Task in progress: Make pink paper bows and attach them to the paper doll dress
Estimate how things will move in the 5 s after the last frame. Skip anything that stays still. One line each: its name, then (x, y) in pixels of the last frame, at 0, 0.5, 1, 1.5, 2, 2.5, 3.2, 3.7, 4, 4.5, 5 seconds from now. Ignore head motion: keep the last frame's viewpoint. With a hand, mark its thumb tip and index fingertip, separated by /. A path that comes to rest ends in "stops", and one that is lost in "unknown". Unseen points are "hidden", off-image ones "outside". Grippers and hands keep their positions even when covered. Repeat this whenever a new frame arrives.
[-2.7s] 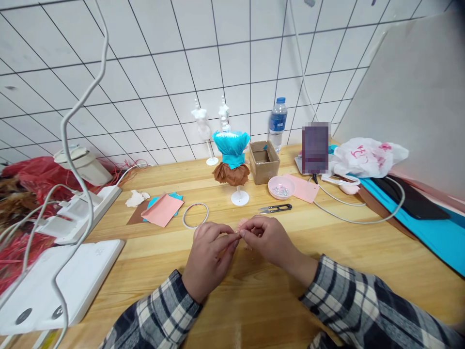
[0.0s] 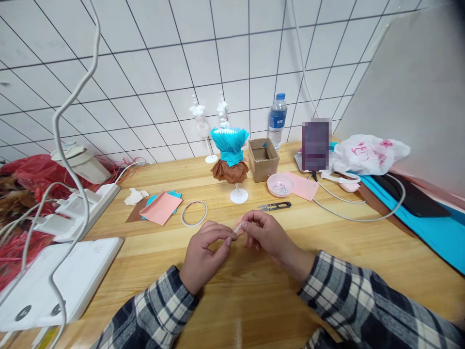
pink pleated paper bow: (239, 231) (249, 231) (249, 230) (246, 231) (238, 233) (240, 233) (245, 233) (247, 232) (234, 231) (232, 231) (234, 234)
left hand: (231, 238)/(238, 242) (234, 238)/(240, 244) (233, 230)/(238, 233) (226, 231)/(234, 227) (231, 243)/(240, 239) (232, 238)/(242, 233) (237, 242)/(244, 229) (227, 226)/(227, 217) (235, 230)/(238, 230) (238, 234)/(241, 237) (237, 234)/(240, 235)
right hand: (241, 225)/(244, 226) (278, 159)/(286, 160) (271, 155)/(268, 154) (255, 203)/(249, 201) (236, 236)/(236, 236) (239, 232)/(236, 232) (244, 220)/(243, 225) (256, 230)/(246, 196) (245, 231)/(247, 194) (239, 234)/(243, 202) (239, 231)/(236, 232)

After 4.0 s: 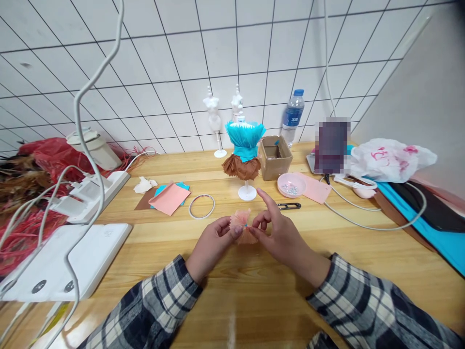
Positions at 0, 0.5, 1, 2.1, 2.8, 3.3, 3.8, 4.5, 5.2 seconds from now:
pink pleated paper bow: (243, 227) (241, 227) (243, 230) (243, 232) (243, 237) (243, 240) (243, 246) (250, 234) (245, 237)
left hand: (245, 227)/(246, 226) (247, 230)/(249, 233) (247, 231)/(248, 232) (247, 231)/(247, 230) (242, 233)/(243, 234) (243, 235)/(243, 237) (241, 246)/(247, 247) (251, 237)/(247, 242) (247, 231)/(243, 229)
right hand: (254, 228)/(258, 191) (248, 230)/(254, 199) (249, 228)/(245, 228) (249, 229)/(244, 227) (252, 236)/(243, 235) (249, 235)/(244, 234) (248, 243)/(240, 224) (250, 226)/(251, 223) (246, 232)/(249, 230)

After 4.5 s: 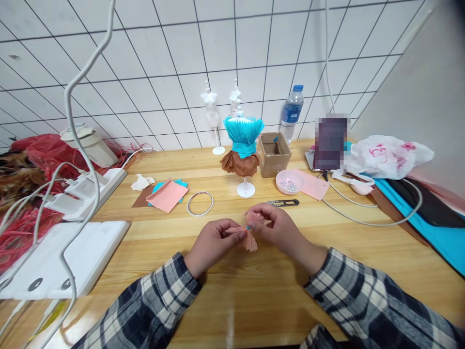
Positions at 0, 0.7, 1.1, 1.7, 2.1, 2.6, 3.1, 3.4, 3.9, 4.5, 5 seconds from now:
pink pleated paper bow: (248, 231) (243, 233) (242, 225) (267, 211) (279, 190) (242, 158) (243, 163) (243, 162) (242, 160) stops
blue and brown paper dress on mannequin stand: (242, 153) (242, 153) (242, 153) (243, 150) (233, 154) (239, 169) stops
left hand: (249, 233)/(245, 238) (245, 227)/(241, 225) (241, 222)/(238, 225) (250, 179)/(241, 175) (240, 203)/(239, 202) (241, 217)/(244, 225) (242, 218)/(245, 223) (241, 218)/(246, 220) (239, 219)/(246, 219) (239, 221)/(246, 223) (238, 222)/(243, 227)
right hand: (248, 222)/(249, 219) (245, 228)/(247, 226) (241, 230)/(244, 222) (267, 209)/(270, 215) (280, 189)/(276, 191) (247, 164)/(245, 168) (247, 167)/(249, 174) (249, 165)/(252, 173) (248, 164)/(249, 171) stops

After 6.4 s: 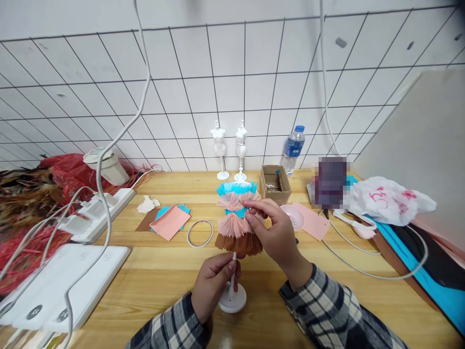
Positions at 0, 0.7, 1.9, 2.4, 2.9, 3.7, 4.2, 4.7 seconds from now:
pink pleated paper bow: (238, 202) (240, 204) (233, 199) (228, 198) (225, 199) hidden hidden hidden
blue and brown paper dress on mannequin stand: (238, 224) (242, 226) (234, 221) (231, 219) (227, 218) (214, 197) (233, 190) (235, 194)
left hand: (237, 263)/(239, 275) (237, 266)/(237, 282) (234, 260)/(241, 255) (230, 260)/(237, 256) (227, 253)/(228, 257) (223, 226)/(225, 227) (232, 211)/(233, 207) (234, 215)/(233, 210)
right hand: (249, 215)/(243, 204) (261, 204)/(267, 192) (246, 222)/(239, 220) (250, 221)/(242, 212) (267, 212)/(263, 206) (240, 247)/(232, 240) (252, 235)/(245, 231) (252, 236)/(245, 234)

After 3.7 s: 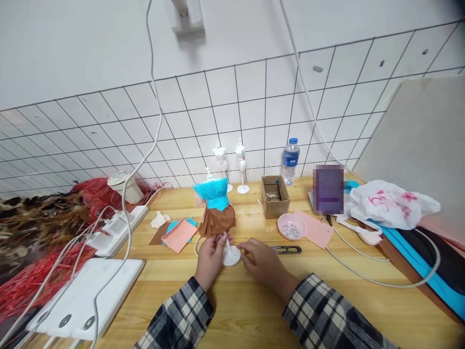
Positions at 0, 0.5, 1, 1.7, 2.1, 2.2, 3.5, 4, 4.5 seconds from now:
blue and brown paper dress on mannequin stand: (217, 209) (235, 202) stops
stack of pink and blue paper squares: (179, 235) (179, 235) (179, 235) (179, 235) (179, 235) (179, 235) (209, 255) (179, 241) (176, 249)
left hand: (227, 236)/(230, 238) (237, 222)/(237, 217) (239, 226)/(237, 221) (211, 249)/(209, 253) (217, 251)/(217, 246) (211, 244)/(212, 238) (195, 248)/(193, 249) (170, 241)/(171, 234) (235, 241)/(229, 239)
right hand: (245, 257)/(237, 250) (256, 245)/(249, 241) (256, 246)/(250, 244) (274, 243)/(270, 242) (273, 248)/(270, 246) (274, 250)/(271, 246) (276, 254)/(274, 246) (270, 250)/(268, 253) (274, 223)/(273, 222)

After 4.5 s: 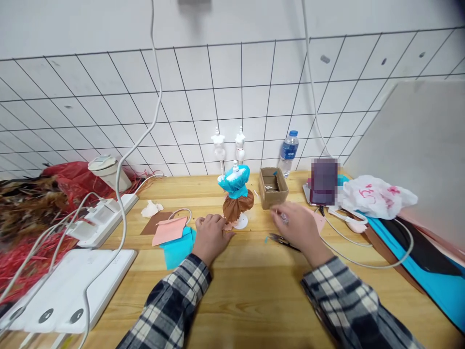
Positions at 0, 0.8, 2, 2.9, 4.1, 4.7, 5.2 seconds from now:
pink pleated paper bow: (220, 224) (206, 222) (258, 238) (263, 217) (266, 218) (266, 225) (271, 228)
blue and brown paper dress on mannequin stand: (236, 195) (236, 195) (236, 194) (248, 220) (255, 226) (258, 227) (262, 229)
left hand: (233, 230)/(227, 228) (201, 231)/(197, 231) (246, 215)/(242, 207) (244, 252)/(244, 265) (248, 261)/(245, 278) stops
right hand: (274, 211)/(272, 210) (280, 179)/(275, 174) (261, 235)/(261, 233) (261, 210)/(276, 199) (263, 214)/(276, 202) (265, 221)/(253, 201) (267, 224)/(258, 205)

